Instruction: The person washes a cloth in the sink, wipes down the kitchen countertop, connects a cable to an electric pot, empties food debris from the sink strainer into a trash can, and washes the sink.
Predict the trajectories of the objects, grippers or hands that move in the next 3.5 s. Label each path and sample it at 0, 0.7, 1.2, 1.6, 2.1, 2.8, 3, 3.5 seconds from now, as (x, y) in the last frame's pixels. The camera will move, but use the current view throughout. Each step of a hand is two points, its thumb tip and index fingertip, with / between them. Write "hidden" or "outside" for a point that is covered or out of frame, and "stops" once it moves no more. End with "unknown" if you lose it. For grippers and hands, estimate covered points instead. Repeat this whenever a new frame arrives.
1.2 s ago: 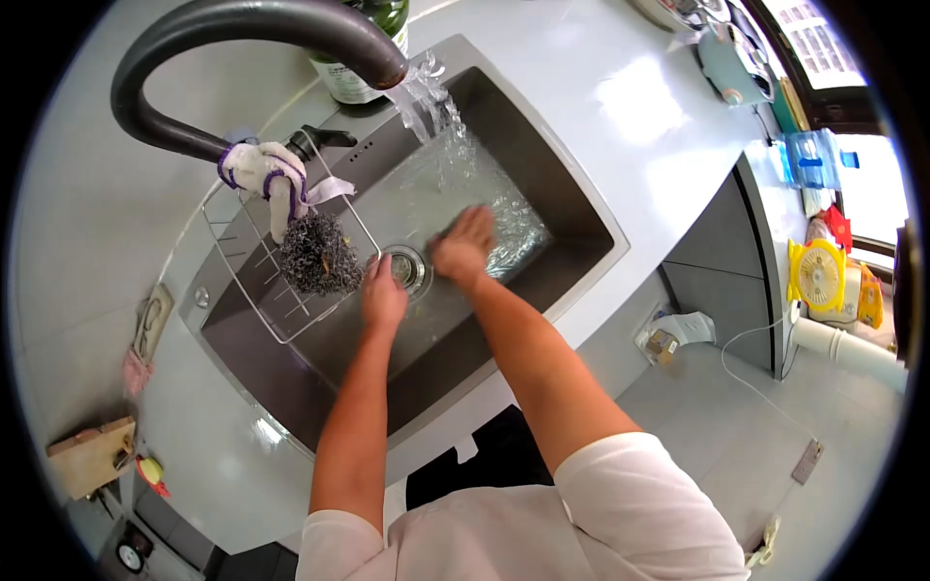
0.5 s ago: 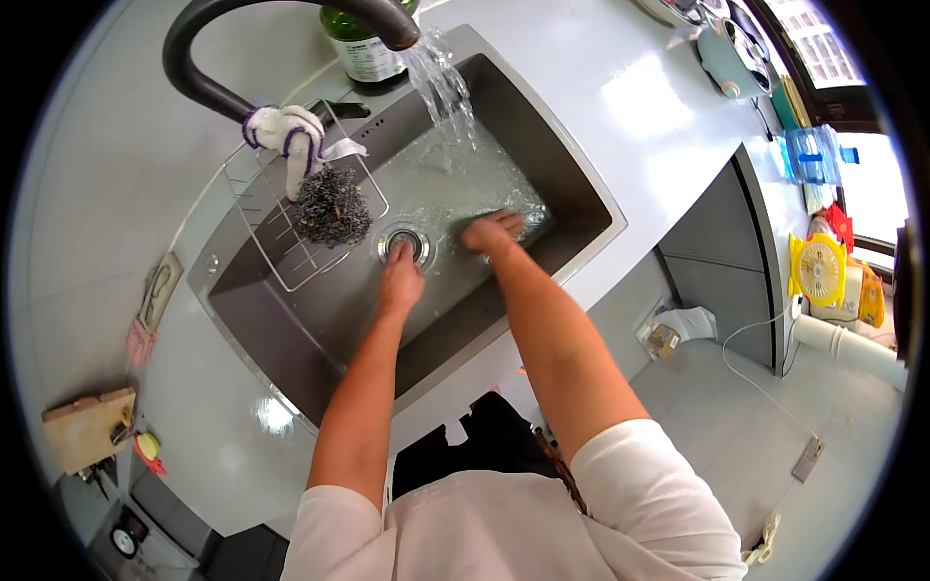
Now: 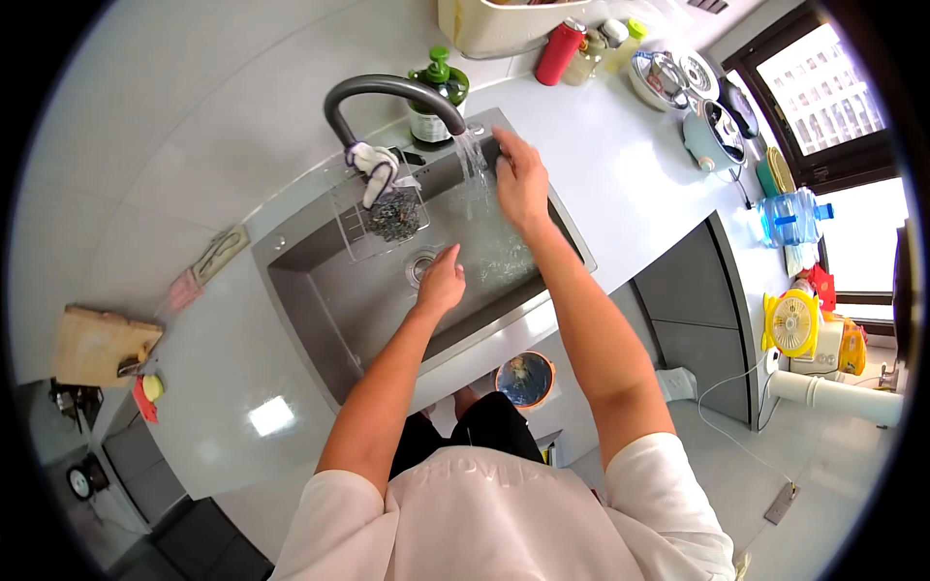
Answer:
dark gooseneck faucet spout with attached wire rack: (371, 84) (340, 121) (273, 150) (261, 172) stops
left hand: (456, 268)/(454, 245) (384, 296)/(380, 274) (342, 314)/(336, 293) (339, 328)/(336, 309) (342, 331)/(340, 315) (333, 332)/(323, 314) (338, 334)/(330, 317) (345, 311)/(336, 299)
right hand: (504, 164)/(496, 135) (407, 207)/(392, 181) (287, 259)/(270, 212) (317, 263)/(301, 238) (383, 350)/(366, 346) (399, 347)/(378, 344) (392, 345)/(376, 346) (414, 233)/(421, 214)

